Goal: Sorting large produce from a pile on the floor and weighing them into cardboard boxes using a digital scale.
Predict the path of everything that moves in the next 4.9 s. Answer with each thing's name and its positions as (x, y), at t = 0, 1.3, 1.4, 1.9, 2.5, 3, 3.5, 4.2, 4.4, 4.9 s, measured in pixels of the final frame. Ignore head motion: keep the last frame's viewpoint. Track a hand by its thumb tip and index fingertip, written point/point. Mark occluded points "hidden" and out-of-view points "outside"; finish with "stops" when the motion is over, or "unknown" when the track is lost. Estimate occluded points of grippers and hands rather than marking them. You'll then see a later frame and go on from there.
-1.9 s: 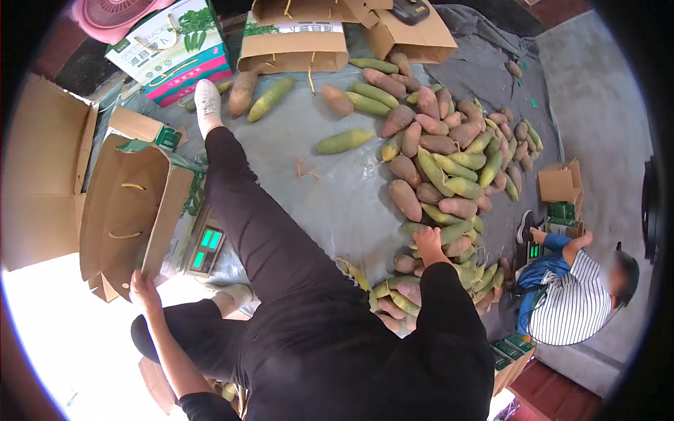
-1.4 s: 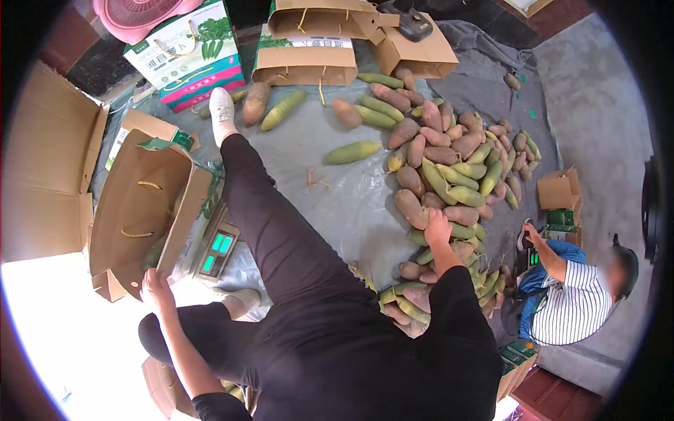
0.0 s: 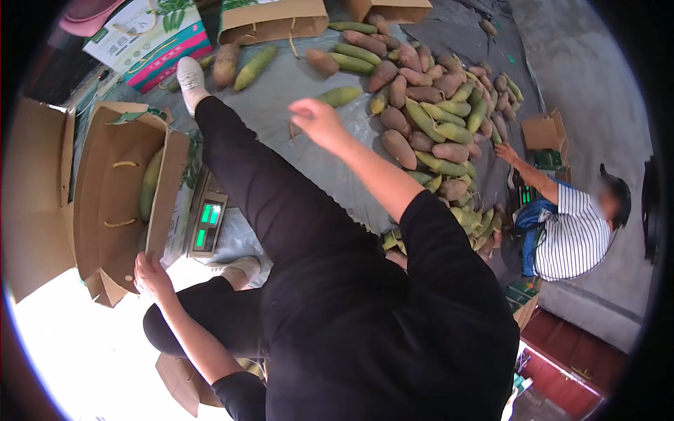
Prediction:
reddish-brown radish: hidden (424, 239) (422, 236) (408, 175) (193, 110) (167, 204) stops
left hand: (152, 260)/(147, 257) (149, 264)/(140, 260) (152, 263)/(142, 257) (161, 257)/(156, 257) (160, 259)/(161, 256) (159, 258)/(157, 256) (154, 264)/(146, 262) (150, 259)/(141, 257) (147, 260)/(139, 258) (154, 259)/(148, 258)
right hand: (294, 119)/(292, 108) (429, 212)/(440, 196) (430, 210)/(439, 196) (407, 172)/(412, 162) (172, 136)/(163, 107) (223, 124)/(218, 110) (372, 212)/(371, 210) (391, 228)/(390, 222) (393, 235)/(390, 228) (360, 228)/(359, 227)

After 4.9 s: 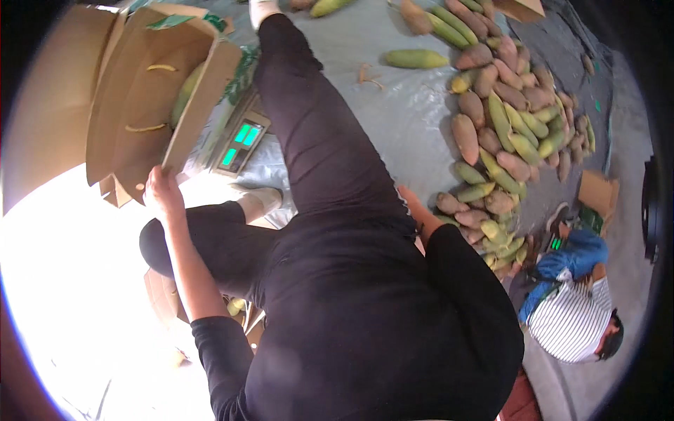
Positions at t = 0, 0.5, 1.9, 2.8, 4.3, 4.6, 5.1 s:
long green radish: hidden hidden hidden hidden (416, 156) (414, 62) (200, 50)
left hand: (169, 172)/(163, 171) (179, 171)/(174, 167) (175, 171)/(172, 168) (154, 186)/(143, 174) (150, 204)/(142, 198) (154, 195)/(147, 191) (155, 195)/(148, 191)
right hand: (393, 197)/(392, 195) (415, 189)/(410, 192) (184, 96)/(163, 87) (408, 174)/(409, 166) (410, 168)/(411, 153) (430, 74)/(444, 55) (177, 55)/(176, 21)

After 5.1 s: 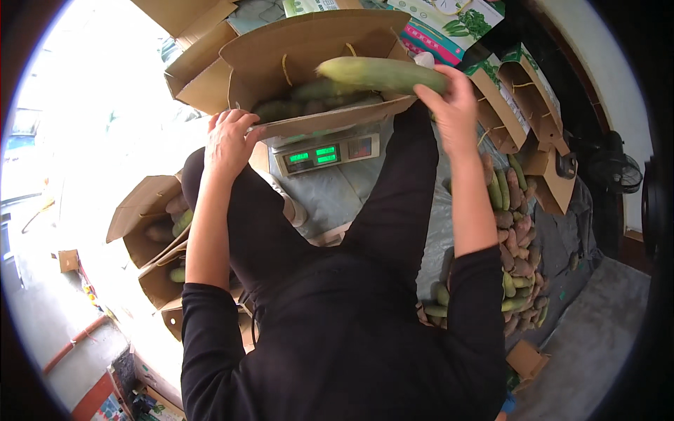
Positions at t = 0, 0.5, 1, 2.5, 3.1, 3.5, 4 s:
long green radish: (381, 75) (329, 99) stops
right hand: (424, 89)/(440, 70) (449, 183)/(452, 176) (409, 242)/(401, 243) (407, 236)/(400, 238) (413, 225)/(407, 227) (413, 213)/(411, 213) (448, 201)/(453, 190)

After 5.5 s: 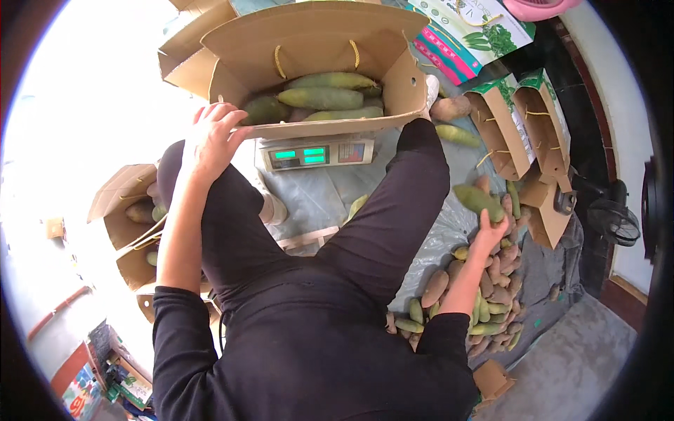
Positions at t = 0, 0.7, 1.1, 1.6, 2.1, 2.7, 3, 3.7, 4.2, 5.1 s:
plump green radish: (479, 202) (365, 67) (294, 82) stops
open cardboard produce box with yellow handles: (148, 305) (148, 305) (148, 305) (148, 305) (148, 305) (148, 305) (148, 305) (194, 299) (213, 324) (198, 378)
left hand: (248, 129)/(242, 116) (246, 128)/(240, 117) (243, 126)/(237, 115) (244, 125)/(237, 113) (244, 124)/(238, 112) (220, 131)/(214, 120) (130, 214)/(118, 207) (199, 320)/(202, 322) (223, 351)/(224, 350) (177, 289)/(167, 272)
right hand: (486, 210)/(501, 208) (394, 75)/(413, 56) (357, 79)/(362, 70) (429, 88)/(430, 81) (414, 108)/(419, 97) (404, 102)/(408, 94) (408, 101)/(409, 93) stops

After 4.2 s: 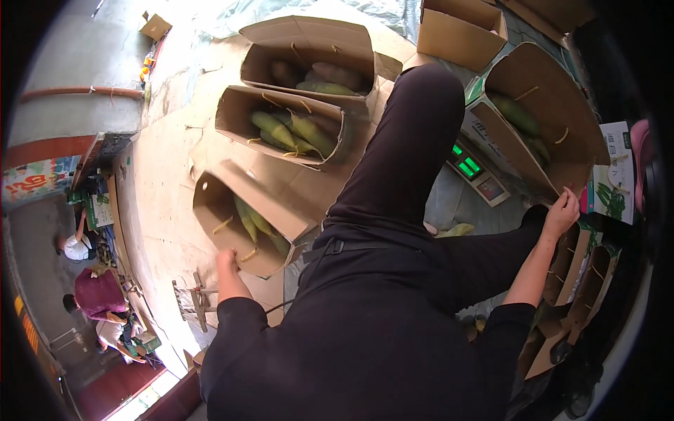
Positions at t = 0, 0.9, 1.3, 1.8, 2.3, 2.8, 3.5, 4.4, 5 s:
open cardboard produce box with yellow handles: (251, 219) (267, 267) stops
open cardboard produce box with yellow handles: (281, 127) (281, 127) (284, 130) (260, 184) (253, 206) (275, 218) stops
open cardboard produce box with yellow handles: (309, 63) (309, 63) (309, 63) (309, 63) (309, 63) (311, 66) (293, 107) (277, 108) (277, 108)
left hand: (234, 248)/(234, 248) (268, 163)/(277, 140) (269, 158)/(274, 157) (246, 208)/(250, 208) (233, 231)/(234, 231) (298, 109)/(311, 90) (273, 141)/(282, 141) (296, 65)/(298, 55) (487, 70)/(476, 63)
right hand: (566, 192)/(567, 187) (564, 193)/(565, 189) (564, 195)/(565, 190) (565, 193)/(564, 189) (565, 194)/(564, 189) (563, 197)/(562, 193) (563, 196)/(562, 192) (569, 203)/(575, 201) (586, 188)/(578, 187)

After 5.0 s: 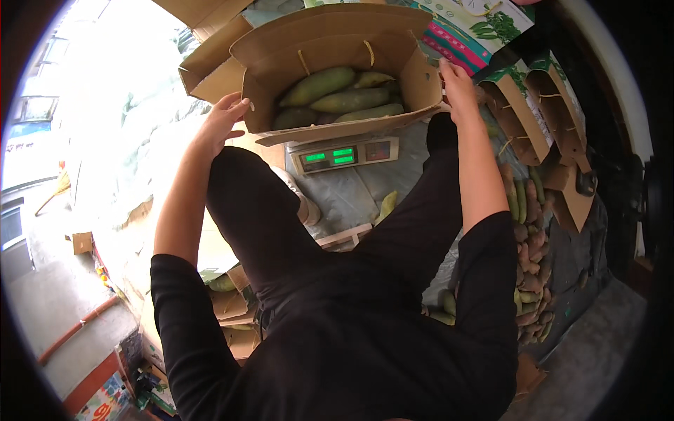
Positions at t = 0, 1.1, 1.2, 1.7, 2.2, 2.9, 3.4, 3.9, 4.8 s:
open cardboard produce box with yellow handles: (339, 82) (337, 79) (317, 76) (180, 133) (189, 227) (195, 243) (209, 248) hidden hidden
left hand: (247, 99)/(245, 96) (263, 94)/(264, 95) (246, 95)/(248, 96) (146, 160)/(156, 162) (151, 250)/(158, 252) (137, 251)/(134, 247) (199, 144)/(201, 128) (250, 125)/(252, 119) (258, 122)/(260, 111)
right hand: (445, 60)/(441, 65) (436, 58)/(429, 59) (422, 52)/(417, 54) (248, 48)/(255, 49) (192, 227)/(207, 210) (208, 120)/(211, 115) (469, 93)/(464, 88) (500, 138)/(500, 136) (548, 71)/(548, 77)

